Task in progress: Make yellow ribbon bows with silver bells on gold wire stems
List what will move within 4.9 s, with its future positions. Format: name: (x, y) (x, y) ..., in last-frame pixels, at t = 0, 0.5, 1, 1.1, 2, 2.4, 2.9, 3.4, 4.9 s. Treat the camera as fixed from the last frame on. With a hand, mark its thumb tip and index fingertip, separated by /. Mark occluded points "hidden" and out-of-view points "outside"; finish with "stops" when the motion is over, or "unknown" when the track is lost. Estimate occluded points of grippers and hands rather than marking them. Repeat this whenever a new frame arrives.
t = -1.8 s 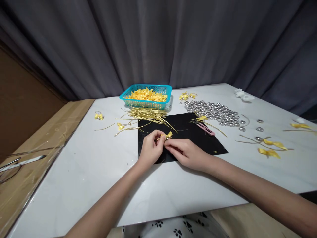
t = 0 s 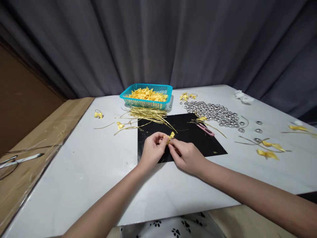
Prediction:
right hand: (171, 146)/(170, 150) (172, 143)/(180, 152) (171, 144)/(177, 152) (171, 143)/(176, 151) (171, 142)/(174, 150) (173, 139)/(173, 139) (171, 136)/(171, 138) (174, 132)/(174, 135) (183, 123)/(183, 127)

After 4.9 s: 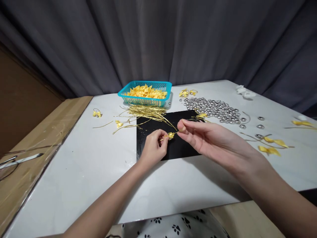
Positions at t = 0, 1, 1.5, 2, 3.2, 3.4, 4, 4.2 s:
yellow ribbon bow with silver bell and gold cord: (171, 136) (177, 146) (178, 146) (179, 148) (176, 143) (174, 141) (174, 136) (174, 136)
left hand: (168, 137)/(169, 140) (176, 145)/(174, 147) (176, 145)/(174, 147) (175, 147)/(174, 151) (174, 142)/(173, 146) (174, 140)/(173, 144) (174, 139)/(175, 139) (175, 139)/(175, 140)
right hand: (182, 120)/(182, 125) (200, 114)/(198, 108) (207, 115)/(203, 109) (212, 110)/(211, 106) (215, 106)/(216, 107) (202, 117)/(200, 116) (174, 139)/(187, 142) (173, 140)/(186, 144)

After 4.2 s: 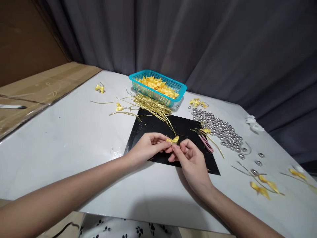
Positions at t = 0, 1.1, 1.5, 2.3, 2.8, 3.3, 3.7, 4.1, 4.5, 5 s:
yellow ribbon bow with silver bell and gold cord: (173, 140) (164, 132) (168, 136) (169, 135) (174, 146) (168, 144) (170, 143) (169, 139) stops
left hand: (173, 144)/(173, 145) (164, 131)/(163, 133) (167, 135)/(166, 137) (166, 135)/(165, 138) (170, 146)/(170, 151) (166, 146)/(167, 151) (170, 143)/(169, 145) (168, 137)/(167, 140) stops
right hand: (171, 144)/(183, 152) (175, 146)/(177, 138) (166, 148)/(168, 147) (181, 143)/(179, 143) (182, 137)/(184, 142) (168, 150)/(167, 153) (169, 149)/(169, 153) (172, 145)/(172, 148) (174, 145)/(176, 148) (168, 154)/(166, 156)

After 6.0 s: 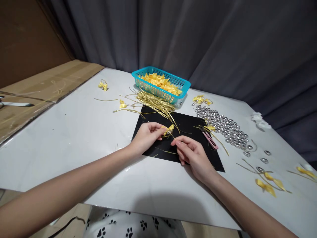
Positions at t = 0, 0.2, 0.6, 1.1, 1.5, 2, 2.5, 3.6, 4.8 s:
yellow ribbon bow with silver bell and gold cord: (169, 130) (161, 122) (166, 127) (176, 141) (179, 138) (179, 134) (177, 137) (173, 130) (171, 130)
left hand: (169, 128)/(168, 131) (162, 122)/(162, 125) (166, 126)/(164, 128) (176, 140)/(175, 144) (179, 140)/(178, 143) (176, 136)/(177, 139) (175, 137)/(176, 142) (172, 129)/(173, 133) (171, 129)/(170, 133)
right hand: (174, 140)/(172, 145) (193, 132)/(190, 137) (236, 131)/(224, 142) (185, 139)/(190, 143) (180, 138)/(181, 143) (176, 140)/(177, 149) (174, 143)/(172, 147) (172, 138)/(168, 141) (180, 135)/(179, 136)

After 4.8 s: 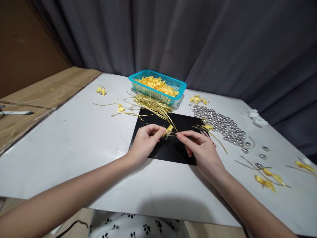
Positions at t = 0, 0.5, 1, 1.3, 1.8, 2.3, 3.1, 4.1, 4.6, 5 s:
yellow ribbon bow with silver bell and gold cord: (168, 131) (177, 139) (173, 139) (172, 137) (170, 134) (170, 134) (175, 143) (171, 137) stops
left hand: (168, 130)/(167, 134) (174, 140)/(173, 146) (172, 142)/(172, 149) (170, 136)/(169, 141) (171, 133)/(170, 136) (170, 132)/(168, 135) (171, 143)/(171, 148) (171, 136)/(169, 139) stops
right hand: (177, 136)/(176, 136) (188, 131)/(186, 134) (176, 144)/(173, 147) (175, 146)/(175, 152) (176, 141)/(178, 148) (172, 148)/(172, 154) (183, 134)/(180, 138) (172, 148)/(175, 156) (171, 155)/(169, 159) (167, 148)/(169, 154)

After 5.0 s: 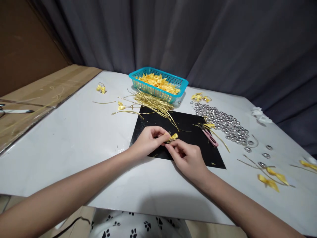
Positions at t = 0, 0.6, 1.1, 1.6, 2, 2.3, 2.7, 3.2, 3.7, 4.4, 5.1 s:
right hand: (168, 146)/(170, 153) (170, 143)/(168, 150) (171, 142)/(169, 149) (171, 143)/(169, 149) (171, 142)/(169, 149) (169, 143)/(166, 146) (179, 135)/(179, 134) (175, 134)/(174, 137) stops

